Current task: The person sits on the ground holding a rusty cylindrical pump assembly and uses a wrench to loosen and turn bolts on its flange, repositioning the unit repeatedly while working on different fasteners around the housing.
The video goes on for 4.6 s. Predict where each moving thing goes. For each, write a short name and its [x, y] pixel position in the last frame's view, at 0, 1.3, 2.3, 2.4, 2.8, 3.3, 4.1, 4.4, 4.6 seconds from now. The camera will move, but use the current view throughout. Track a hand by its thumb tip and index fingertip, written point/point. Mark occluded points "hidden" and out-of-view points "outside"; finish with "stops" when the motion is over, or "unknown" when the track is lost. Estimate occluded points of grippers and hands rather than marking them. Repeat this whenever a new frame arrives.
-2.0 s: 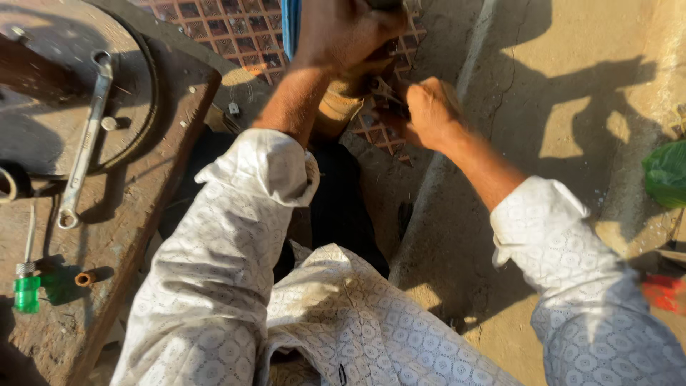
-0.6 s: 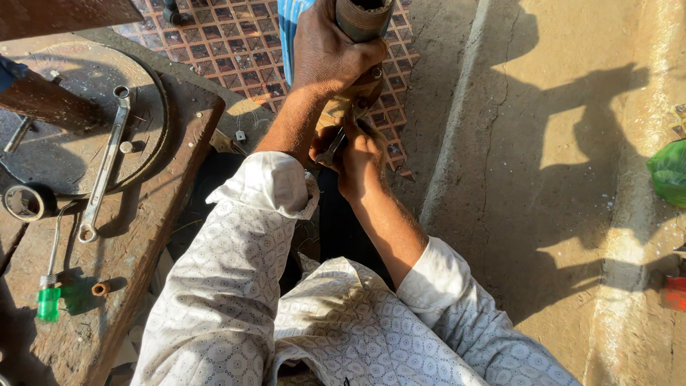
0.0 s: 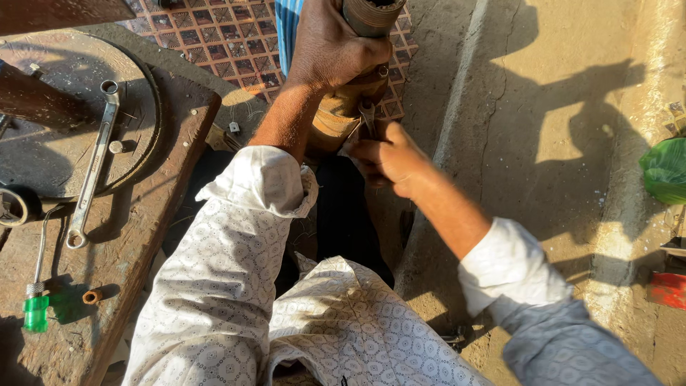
rusty cylindrical pump assembly: [348, 99] [339, 91] [358, 92] [360, 92] [353, 97] [353, 82] [344, 75] [350, 62] [351, 71]
small open-ended wrench: [369, 120] [339, 137] [370, 142] [374, 143] [386, 145] [349, 147] [371, 106] [371, 118] [372, 122]
left hand: [387, 41]/[376, 5] [371, 40]/outside unknown
right hand: [350, 147]/[365, 143] [352, 108]/[336, 122] [356, 91]/[371, 73] [362, 94]/[376, 91] [393, 141]/[387, 137] [352, 138]/[347, 132] [373, 110]/[374, 112] [376, 128]/[380, 128] [379, 130]/[378, 129]

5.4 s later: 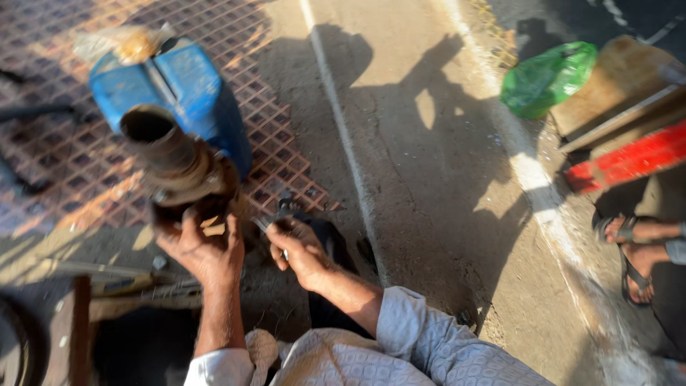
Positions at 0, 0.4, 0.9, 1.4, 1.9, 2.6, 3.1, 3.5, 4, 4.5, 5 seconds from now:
rusty cylindrical pump assembly: [198, 193] [191, 188] [185, 190] [183, 187] [177, 181] [175, 184] [176, 191] [176, 188] [182, 180] stops
small open-ended wrench: [270, 233] [234, 230] [237, 234] [247, 186] [278, 256] [288, 251] [291, 223] [255, 176] [246, 180] stops
left hand: [231, 209]/[198, 199] [202, 227]/[196, 208] [214, 227]/[200, 213] [231, 217]/[202, 200] [219, 196]/[196, 199] [224, 193]/[198, 195] [226, 199]/[201, 200] [227, 198]/[206, 195] [228, 194]/[209, 192] [227, 189]/[204, 192] [228, 191]/[200, 191]
right hand: [271, 230]/[271, 237] [229, 225]/[226, 229] [229, 227]/[226, 224] [261, 175]/[269, 182] [282, 247]/[285, 259] [292, 242]/[295, 251] [289, 238]/[283, 233] [256, 196]/[237, 175] [246, 174]/[247, 177] [244, 175]/[246, 178] [239, 177]/[242, 174]

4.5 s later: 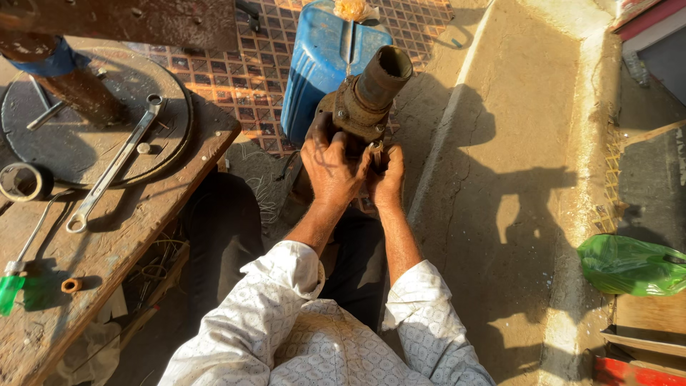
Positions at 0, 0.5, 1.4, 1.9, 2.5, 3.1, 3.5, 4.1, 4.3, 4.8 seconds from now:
small open-ended wrench: [377, 155] [375, 156] [391, 145] [389, 145] [412, 157] [410, 151] [413, 151] [408, 147] [406, 146] [415, 156]
right hand: [379, 151]/[377, 154] [373, 150]/[377, 150] [406, 144]/[392, 148] [375, 147]/[386, 143] [389, 157]/[386, 157] [388, 147]/[388, 156] [387, 149]/[387, 155] [383, 144]/[382, 151] [386, 145]/[388, 152] [394, 155]/[395, 159]

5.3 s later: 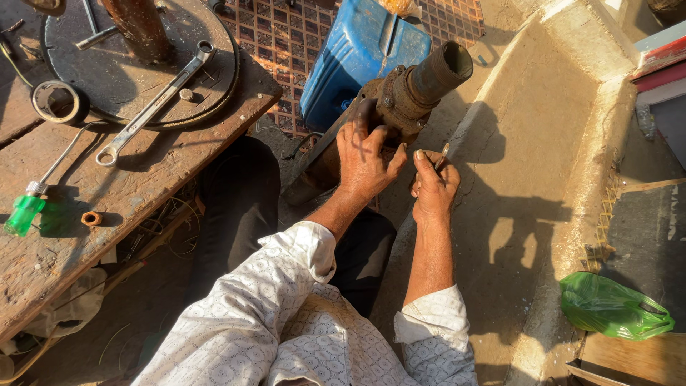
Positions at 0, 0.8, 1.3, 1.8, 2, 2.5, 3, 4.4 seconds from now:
rusty cylindrical pump assembly: [382, 107] [383, 109] [382, 109] [382, 109] [382, 110] [382, 111] [382, 112] [376, 120]
small open-ended wrench: [441, 158] [438, 154] [440, 154] [437, 154] [437, 156] [435, 158] [436, 158] [421, 179]
left hand: [403, 147]/[391, 135] [404, 148]/[391, 137] [403, 148]/[389, 136] [404, 147]/[389, 139] [405, 151]/[391, 139] [403, 150]/[392, 139] [406, 160]/[392, 144] [99, 226]/[74, 206]
right hand: [419, 153]/[418, 157] [418, 150]/[415, 154] [419, 151]/[417, 156] [417, 150]/[414, 156] [416, 151]/[413, 157] [415, 154]/[412, 159] [412, 156]/[412, 156] [392, 176]/[396, 177]

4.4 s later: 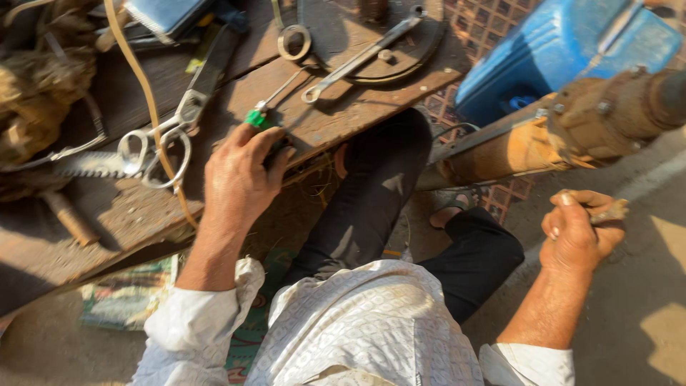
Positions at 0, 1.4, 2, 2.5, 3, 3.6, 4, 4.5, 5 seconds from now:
rusty cylindrical pump assembly: [573, 127] [589, 127] [582, 126] [579, 129] [582, 124] [578, 124] stops
small open-ended wrench: [607, 213] [524, 270] [582, 252] [598, 179] [594, 179] [614, 194] [579, 220] [549, 230] [542, 229]
left hand: [287, 151]/[278, 129] [587, 171]/[583, 144] [583, 172]/[585, 149] [530, 174]/[564, 146] [569, 177]/[585, 140] [598, 175]/[578, 147] [593, 170]/[574, 151] [593, 170]/[577, 149] [595, 171]/[572, 140]
right hand: [565, 197]/[570, 201] [500, 254]/[502, 252] [551, 230]/[559, 227] [586, 166]/[598, 170] [590, 166]/[598, 166] [600, 192]/[609, 168] [559, 219]/[562, 202] [528, 228]/[533, 210] [519, 225]/[524, 213]

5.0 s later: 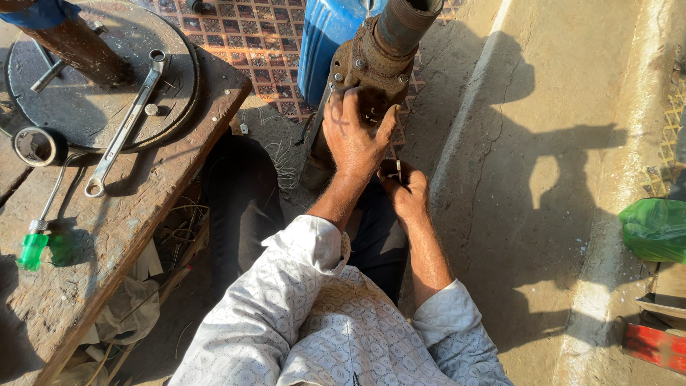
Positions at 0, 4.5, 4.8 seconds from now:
rusty cylindrical pump assembly: [361, 79] [377, 81] [376, 84]
small open-ended wrench: [399, 170] [355, 125] [392, 132]
left hand: [394, 110]/[366, 94] [451, 3]/outside [452, 3]/outside
right hand: [382, 178]/[380, 166] [361, 114]/[346, 122] [395, 118]/[379, 128]

